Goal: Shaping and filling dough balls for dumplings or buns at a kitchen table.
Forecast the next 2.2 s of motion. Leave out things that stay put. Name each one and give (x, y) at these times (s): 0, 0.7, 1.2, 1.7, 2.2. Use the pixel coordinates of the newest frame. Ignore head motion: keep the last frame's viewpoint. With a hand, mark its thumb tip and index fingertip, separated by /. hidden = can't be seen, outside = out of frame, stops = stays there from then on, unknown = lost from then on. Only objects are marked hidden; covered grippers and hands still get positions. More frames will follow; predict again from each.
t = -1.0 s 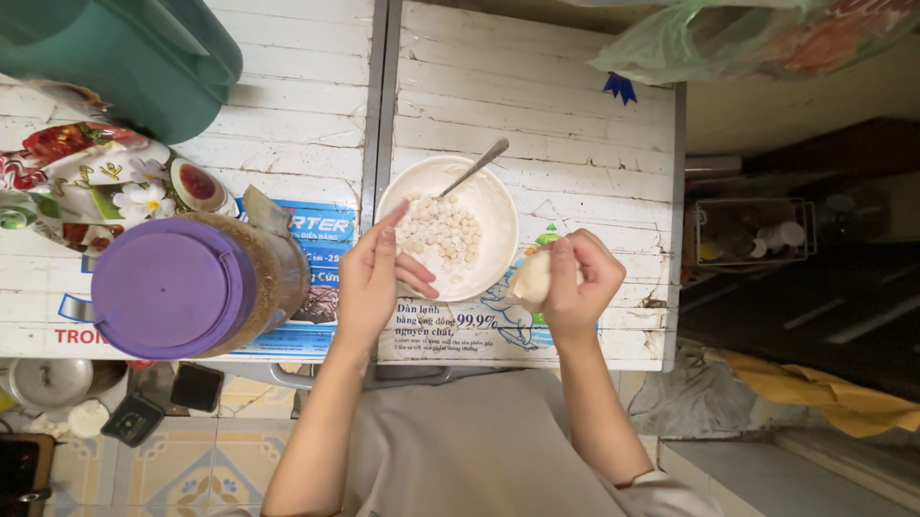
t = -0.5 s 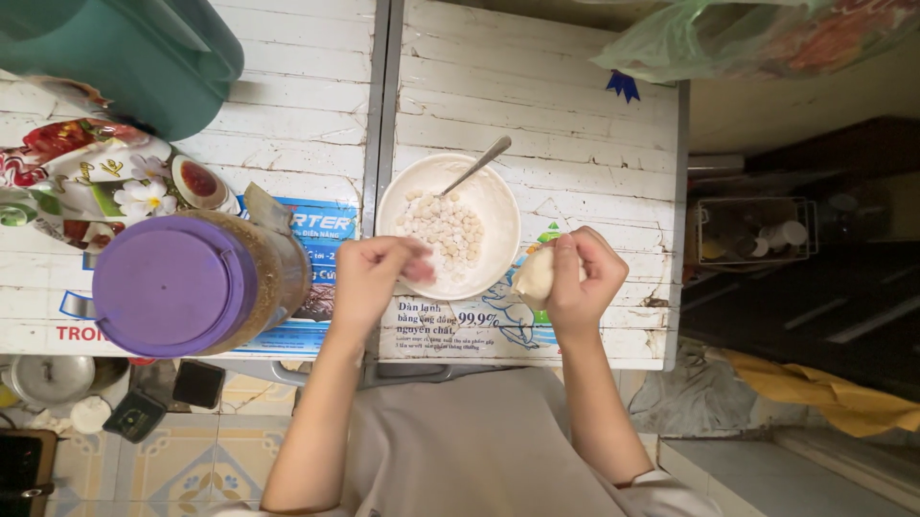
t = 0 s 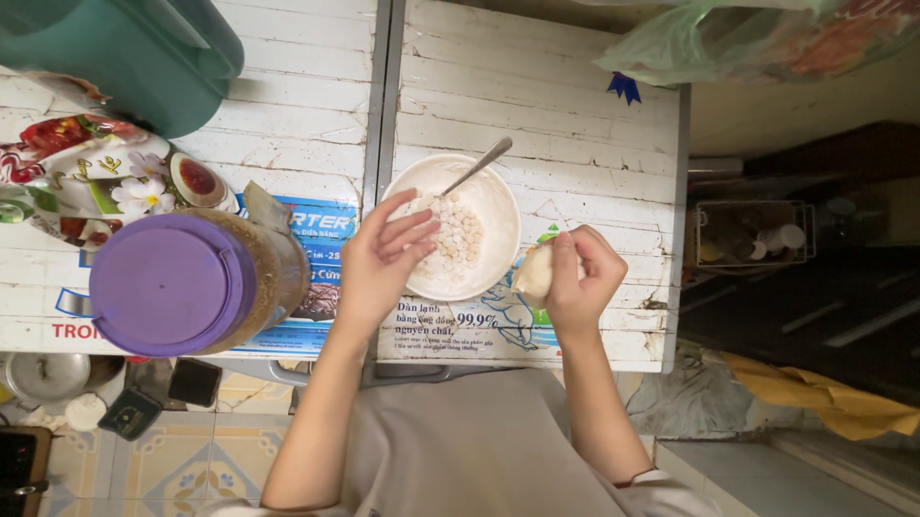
left hand: (421, 239)/(412, 191) (425, 231)/(425, 189) (419, 230)/(428, 232) (427, 254)/(427, 261) (421, 229)/(430, 232)

